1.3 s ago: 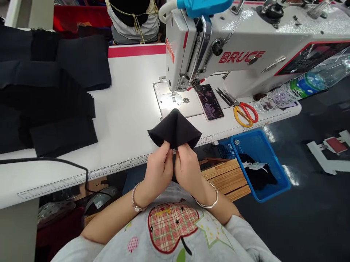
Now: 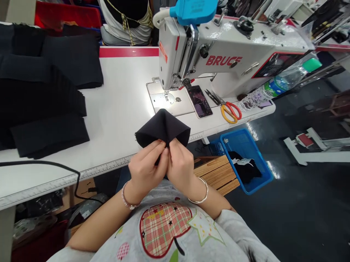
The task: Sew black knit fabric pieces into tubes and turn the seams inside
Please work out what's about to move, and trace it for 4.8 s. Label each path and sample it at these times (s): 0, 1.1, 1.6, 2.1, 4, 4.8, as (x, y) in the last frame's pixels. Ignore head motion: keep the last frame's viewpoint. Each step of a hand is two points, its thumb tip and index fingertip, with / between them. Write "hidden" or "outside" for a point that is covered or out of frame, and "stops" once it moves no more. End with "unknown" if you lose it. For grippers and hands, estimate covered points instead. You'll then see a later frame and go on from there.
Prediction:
black knit fabric tube: (163, 127) (164, 132) (163, 137) (158, 136) (162, 184) (162, 178)
left hand: (165, 151)/(170, 146) (170, 136)/(169, 136) unknown
right hand: (168, 148)/(164, 134) (160, 159)/(157, 149) (156, 163)/(154, 158) (169, 157)/(167, 147) (171, 172)/(168, 178) (173, 156)/(168, 165)

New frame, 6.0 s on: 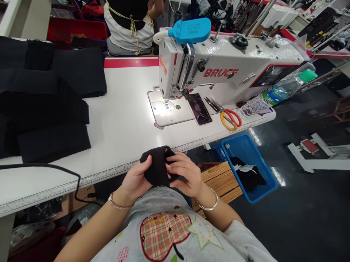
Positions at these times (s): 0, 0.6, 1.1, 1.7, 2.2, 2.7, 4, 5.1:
black knit fabric tube: (158, 165) (155, 158) (160, 159) (158, 154) (156, 156) (155, 160) (171, 165) (165, 176)
left hand: (153, 157)/(166, 154) (148, 153)/(151, 147) (160, 155)/(166, 151) (162, 162)/(153, 163) (160, 164)/(155, 155) (154, 163)/(136, 158) (172, 175)/(176, 172) (168, 195)/(179, 169)
right hand: (172, 186)/(168, 176) (169, 174)/(168, 175) (165, 163)/(160, 160) (168, 156)/(165, 154) (167, 158)/(163, 156) (172, 160)/(168, 154) (168, 173)/(169, 165) (191, 171)/(176, 175)

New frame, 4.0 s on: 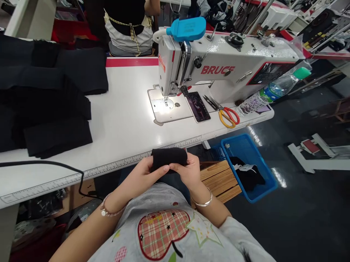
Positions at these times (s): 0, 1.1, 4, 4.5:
black knit fabric tube: (169, 158) (164, 167) (142, 183) (153, 166)
left hand: (170, 166)/(174, 165) (166, 185)/(176, 160) unknown
right hand: (167, 165)/(167, 158) (188, 162)/(174, 167) (140, 174)/(150, 169) (167, 175)/(161, 170)

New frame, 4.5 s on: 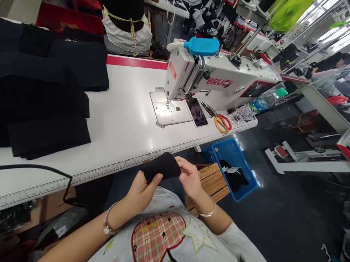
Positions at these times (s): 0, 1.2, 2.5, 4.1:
black knit fabric tube: (162, 167) (175, 163) (159, 161) (153, 220)
left hand: (163, 172)/(170, 163) (180, 165)/(180, 160) (154, 148)/(168, 147) (156, 236)/(170, 214)
right hand: (180, 175)/(170, 172) (179, 165)/(179, 168) (177, 163)/(176, 168) (174, 189)/(163, 189)

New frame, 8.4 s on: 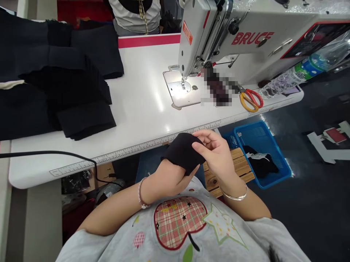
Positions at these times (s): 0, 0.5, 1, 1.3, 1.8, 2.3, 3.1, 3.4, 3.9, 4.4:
black knit fabric tube: (183, 151) (187, 152) (180, 140) (181, 135) (184, 131) (168, 118) (141, 111) (150, 117) (159, 118) (164, 119)
left hand: (198, 168)/(207, 152) (199, 171)/(208, 146) (183, 143)/(181, 126) (182, 138)/(180, 128) (183, 131)/(182, 125) (166, 113)/(169, 113) (158, 121)/(151, 122) (154, 127)/(158, 124) (148, 125)/(154, 130) (148, 124)/(157, 126)
right hand: (191, 142)/(193, 136) (196, 134)/(193, 133) (193, 137)/(193, 137) (192, 126)/(191, 134) (190, 119)/(194, 125) (172, 136)/(170, 120) (165, 122)/(144, 104) (174, 124)/(152, 112) (179, 127)/(163, 117) (179, 125)/(165, 118)

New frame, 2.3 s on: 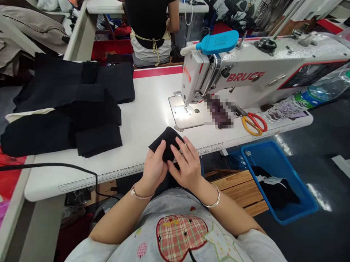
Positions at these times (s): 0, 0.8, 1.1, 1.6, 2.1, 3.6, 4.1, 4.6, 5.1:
black knit fabric tube: (167, 143) (143, 135) (151, 139) (160, 140) (165, 141) (166, 141) (167, 142) (166, 142) (164, 137)
left hand: (165, 139)/(168, 138) (157, 146)/(150, 147) (154, 150)/(158, 147) (150, 146)/(154, 151) (149, 146)/(158, 148) (152, 148)/(164, 140) (156, 151)/(164, 150) (152, 157)/(163, 151) (164, 144)/(161, 146)
right hand: (170, 160)/(168, 146) (165, 145)/(146, 131) (174, 146)/(154, 135) (179, 148)/(164, 138) (179, 146)/(166, 139) (177, 149)/(170, 140) (176, 149)/(169, 147) (178, 151)/(171, 148) (176, 151)/(172, 142)

